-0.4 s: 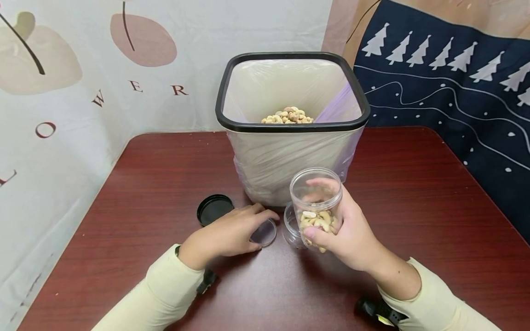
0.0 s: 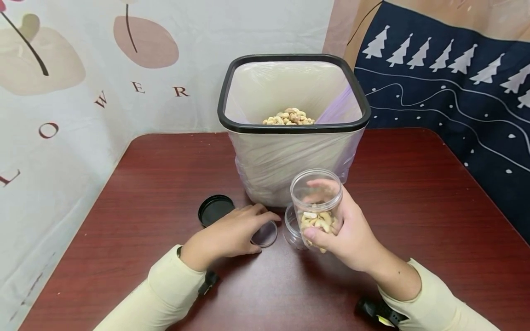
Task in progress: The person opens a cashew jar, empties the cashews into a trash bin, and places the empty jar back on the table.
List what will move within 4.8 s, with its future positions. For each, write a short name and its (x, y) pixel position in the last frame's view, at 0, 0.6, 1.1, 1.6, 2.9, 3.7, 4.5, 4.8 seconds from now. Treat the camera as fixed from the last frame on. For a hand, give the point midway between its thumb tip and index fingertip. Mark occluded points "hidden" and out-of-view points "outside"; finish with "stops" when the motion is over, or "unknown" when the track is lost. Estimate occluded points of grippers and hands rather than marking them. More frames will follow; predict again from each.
clear plastic cashew jar: (317, 210) (320, 210) (321, 209) (318, 209) (344, 187) (392, 149) (405, 69) (379, 56)
left hand: (262, 236) (264, 206) (242, 152) (221, 102) (234, 113) stops
right hand: (299, 209) (302, 208) (302, 207) (301, 206) (322, 176) (365, 137) (379, 61) (356, 46)

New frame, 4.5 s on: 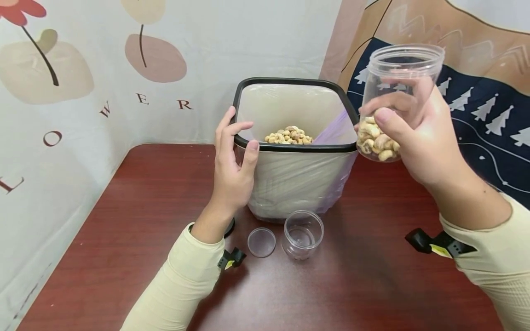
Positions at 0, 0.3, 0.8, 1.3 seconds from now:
clear plastic cashew jar: (396, 103) (375, 90) (346, 76) (323, 75)
right hand: (375, 94) (355, 80) (327, 74) (309, 78)

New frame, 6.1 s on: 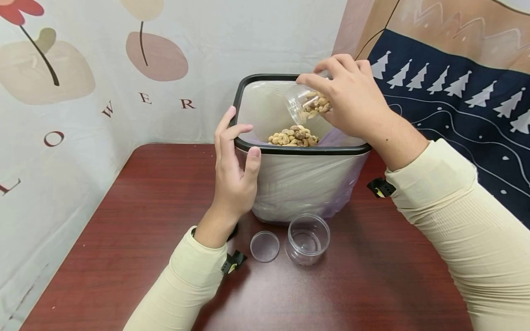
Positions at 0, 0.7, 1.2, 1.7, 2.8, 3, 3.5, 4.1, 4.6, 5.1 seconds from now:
right hand: (305, 96) (307, 97) (307, 96) (306, 96) (310, 84) (310, 85) (308, 83) (306, 82) (303, 85) (301, 84)

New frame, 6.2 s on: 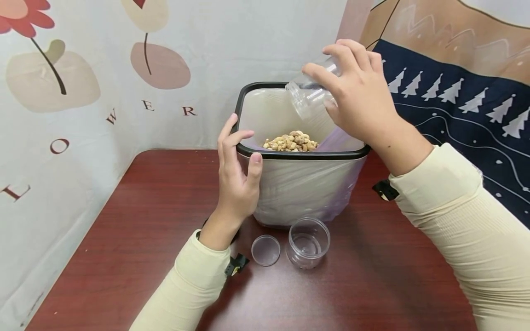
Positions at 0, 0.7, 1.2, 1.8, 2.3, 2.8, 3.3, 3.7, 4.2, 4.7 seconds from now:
clear plastic cashew jar: (319, 88) (329, 86) (344, 88) (369, 97) (384, 116) (397, 128) (407, 140) (400, 159) (397, 172) (381, 186)
right hand: (313, 80) (322, 78) (336, 81) (359, 92) (372, 113) (383, 123) (393, 132) (386, 152) (382, 168) (366, 183)

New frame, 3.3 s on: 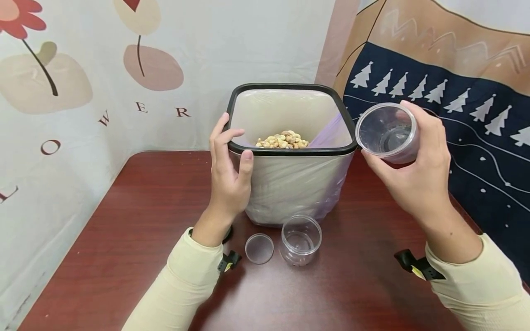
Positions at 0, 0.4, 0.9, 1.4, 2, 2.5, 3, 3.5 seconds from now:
clear plastic cashew jar: (391, 135) (385, 154) (384, 168) (369, 182) (356, 193) (354, 197) (344, 209) (339, 218)
right hand: (378, 128) (372, 148) (369, 164) (355, 179) (342, 192) (338, 198) (329, 208) (327, 217)

